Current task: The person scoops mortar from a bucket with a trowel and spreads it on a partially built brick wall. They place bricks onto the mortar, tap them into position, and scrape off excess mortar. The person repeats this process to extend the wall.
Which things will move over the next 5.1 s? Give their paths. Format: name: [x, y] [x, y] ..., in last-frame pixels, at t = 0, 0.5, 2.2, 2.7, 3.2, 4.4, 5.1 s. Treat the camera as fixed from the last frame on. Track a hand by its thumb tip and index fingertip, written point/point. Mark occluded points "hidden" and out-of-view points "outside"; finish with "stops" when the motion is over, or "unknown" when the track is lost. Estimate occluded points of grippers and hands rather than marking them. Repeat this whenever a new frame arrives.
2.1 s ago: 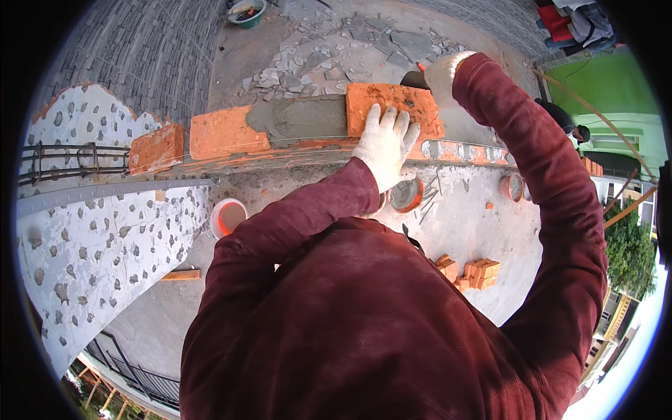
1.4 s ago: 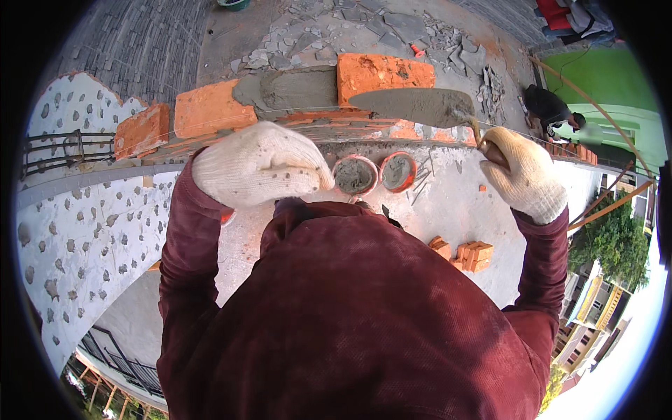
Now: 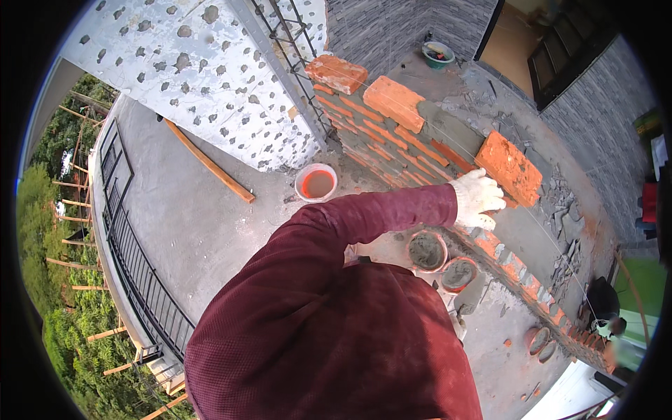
steel trowel with wooden handle: [468, 267] [427, 309] [431, 257] [425, 259] [420, 258] [446, 117] [423, 118]
left hand: [486, 227]/[496, 205] [324, 251]/[319, 247] [335, 308]/[335, 299] [332, 300]/[332, 292] [332, 300]/[333, 291] [321, 219]/[317, 219] [340, 197]/[338, 199]
right hand: [452, 312]/[450, 314] [407, 326]/[412, 327] [430, 270]/[434, 266] [416, 272]/[419, 272] [410, 273]/[413, 270] [473, 159]/[477, 149] [439, 149]/[445, 154]

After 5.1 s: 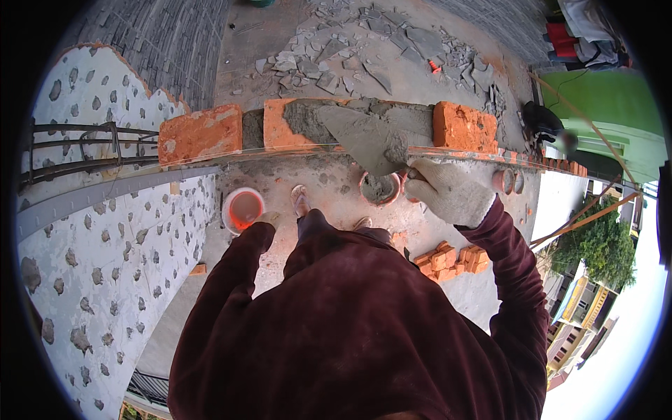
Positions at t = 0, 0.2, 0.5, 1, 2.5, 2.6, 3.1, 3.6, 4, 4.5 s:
steel trowel with wooden handle: [365, 140] [392, 140] [366, 182] [408, 167] [362, 156] [390, 163] [405, 301] [371, 365] [409, 355] [374, 315]
left hand: [283, 217]/[280, 216] [283, 213]/[281, 212] [278, 233]/[273, 232] [276, 225]/[274, 226] [281, 226]/[276, 225] [284, 228]/[279, 228] [296, 240]/[289, 243] [338, 213]/[340, 203] [355, 260]/[354, 244] [340, 305]/[329, 295]
right hand: [418, 185]/[419, 176] [432, 188]/[432, 178] [411, 219]/[413, 201] [437, 206]/[439, 191] [408, 204]/[412, 189] [422, 208]/[425, 194] [402, 305]/[402, 304] [368, 353]/[365, 352] [396, 346]/[393, 347] [360, 324]/[359, 325]

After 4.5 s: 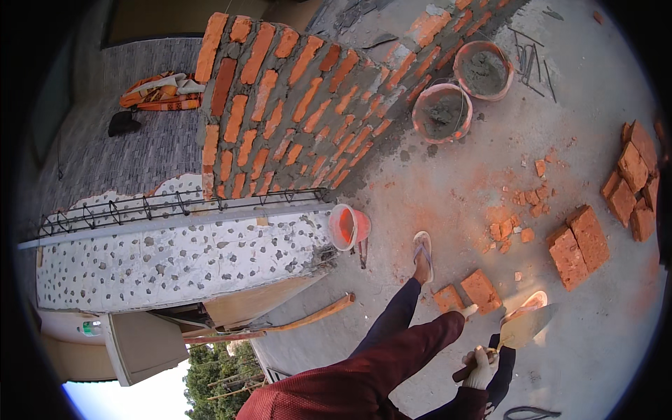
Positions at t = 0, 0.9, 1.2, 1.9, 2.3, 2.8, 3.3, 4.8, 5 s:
steel trowel with wooden handle: [521, 330] [535, 328] [422, 265] [167, 116] [146, 69] [266, 91] [253, 77] [186, 104] [184, 99]
orange clay brick: [481, 291] [467, 293] [375, 293] [203, 169] [160, 138] [199, 98] [203, 101] [205, 111] [206, 112]
left hand: [490, 318]/[480, 304] [457, 289]/[470, 285] [352, 284]/[397, 283] [195, 184]/[215, 150] [166, 152]/[169, 118] [203, 113]/[200, 80] [207, 117]/[206, 83] [201, 125]/[214, 112] [202, 125]/[214, 111]
right hand: [482, 348]/[485, 350] [486, 355]/[492, 349] [365, 331]/[382, 304] [189, 190]/[194, 187] [159, 134]/[166, 128] [260, 157]/[280, 151] [244, 145]/[263, 139] [181, 136]/[185, 122] [179, 137]/[183, 118]

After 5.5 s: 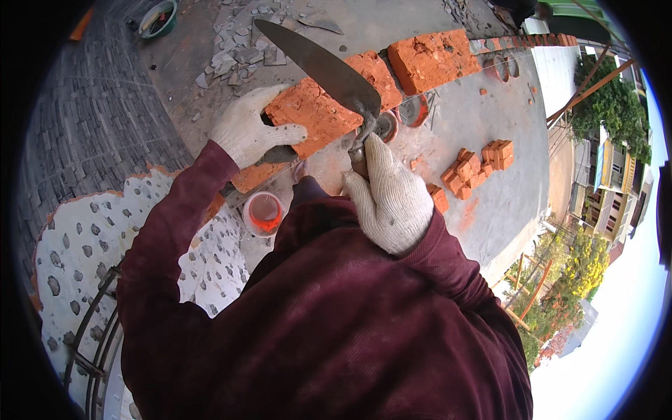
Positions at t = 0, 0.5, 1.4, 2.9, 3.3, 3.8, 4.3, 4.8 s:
steel trowel with wooden handle: [331, 76] [352, 74] [392, 61] [391, 119] [415, 171] [338, 200] [303, 293] [306, 300]
orange mortar bucket with wire handle: [384, 127] [384, 127] [384, 127] [388, 139] [406, 209] [364, 274] [294, 313] [305, 310]
left hand: [300, 131]/[286, 88] [297, 131]/[281, 90] [263, 107]/[239, 69] [351, 232]/[341, 229] [381, 198]/[359, 183] [347, 266]/[328, 265] [271, 319]/[258, 309] [277, 320]/[268, 319]
right hand: [353, 177]/[362, 151] [367, 167]/[379, 148] [418, 172]/[418, 140] [389, 147]/[389, 145] [428, 217]/[428, 212] [375, 236]/[372, 222] [346, 270]/[331, 272] [348, 277]/[337, 273]

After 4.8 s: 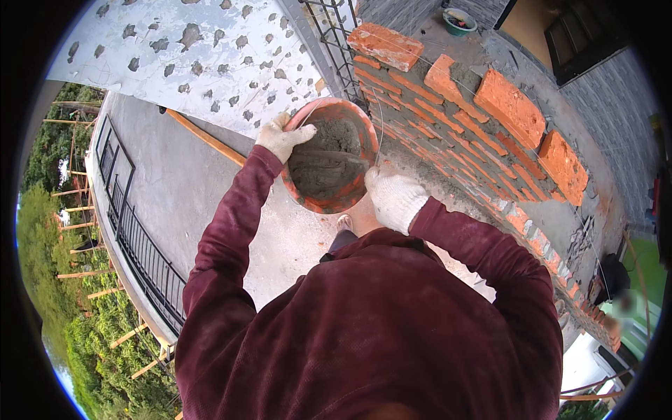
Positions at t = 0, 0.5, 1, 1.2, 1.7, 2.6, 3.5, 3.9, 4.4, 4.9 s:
steel trowel with wooden handle: [336, 159] [381, 146] [361, 168] [358, 160] [435, 67] [449, 109] [446, 95] [359, 93] [367, 117] [337, 121]
orange mortar bucket with wire handle: [330, 155] [355, 149] [365, 143] [357, 134] [355, 118] [371, 130] [366, 132] [345, 117] [345, 108] [339, 100]
left hand: [313, 126]/[304, 124] [345, 128]/[321, 128] [353, 123]/[333, 124] [339, 116]/[324, 118] [339, 108]/[328, 112] [359, 122]/[350, 119] [349, 127]/[340, 124] [329, 101]/[320, 100] [337, 90]/[325, 80] [316, 88]/[303, 88]
right hand: [376, 195]/[376, 182] [406, 177]/[410, 174] [387, 203]/[389, 203] [384, 191]/[384, 195] [474, 120]/[473, 120] [458, 140]/[440, 151] [451, 125]/[450, 144] [395, 126]/[394, 115] [403, 138]/[407, 136] [366, 150]/[371, 152]

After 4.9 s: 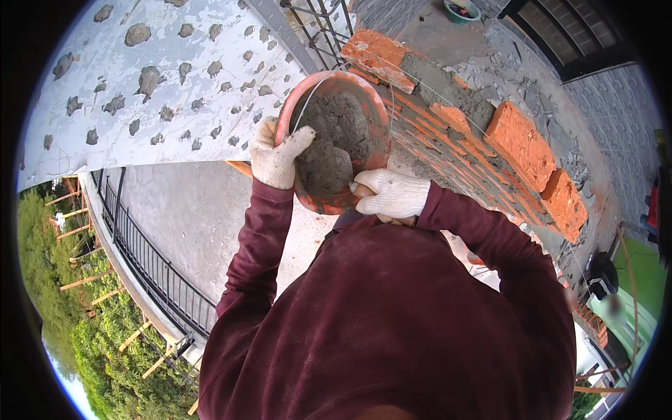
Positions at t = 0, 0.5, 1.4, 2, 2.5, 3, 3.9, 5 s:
steel trowel with wooden handle: [332, 170] [370, 110] [406, 53] [435, 83] [327, 130] [343, 130] [338, 133] [404, 85]
orange mortar bucket with wire handle: [334, 142] [332, 138] [333, 130] [329, 129] [308, 146] [307, 137] [307, 127] [348, 140]
left hand: [307, 132]/[292, 131] [305, 129]/[296, 133] [317, 123]/[308, 126] [310, 119]/[301, 121] [298, 117]/[292, 109] [304, 113]/[292, 103] [276, 123]/[267, 127] [335, 131]/[328, 126]
right hand: [364, 207]/[369, 205] [424, 169]/[424, 158] [449, 78]/[451, 95] [488, 152]/[489, 136] [364, 170]/[366, 153] [361, 168]/[373, 158] [407, 179]/[396, 172] [409, 128]/[410, 141]

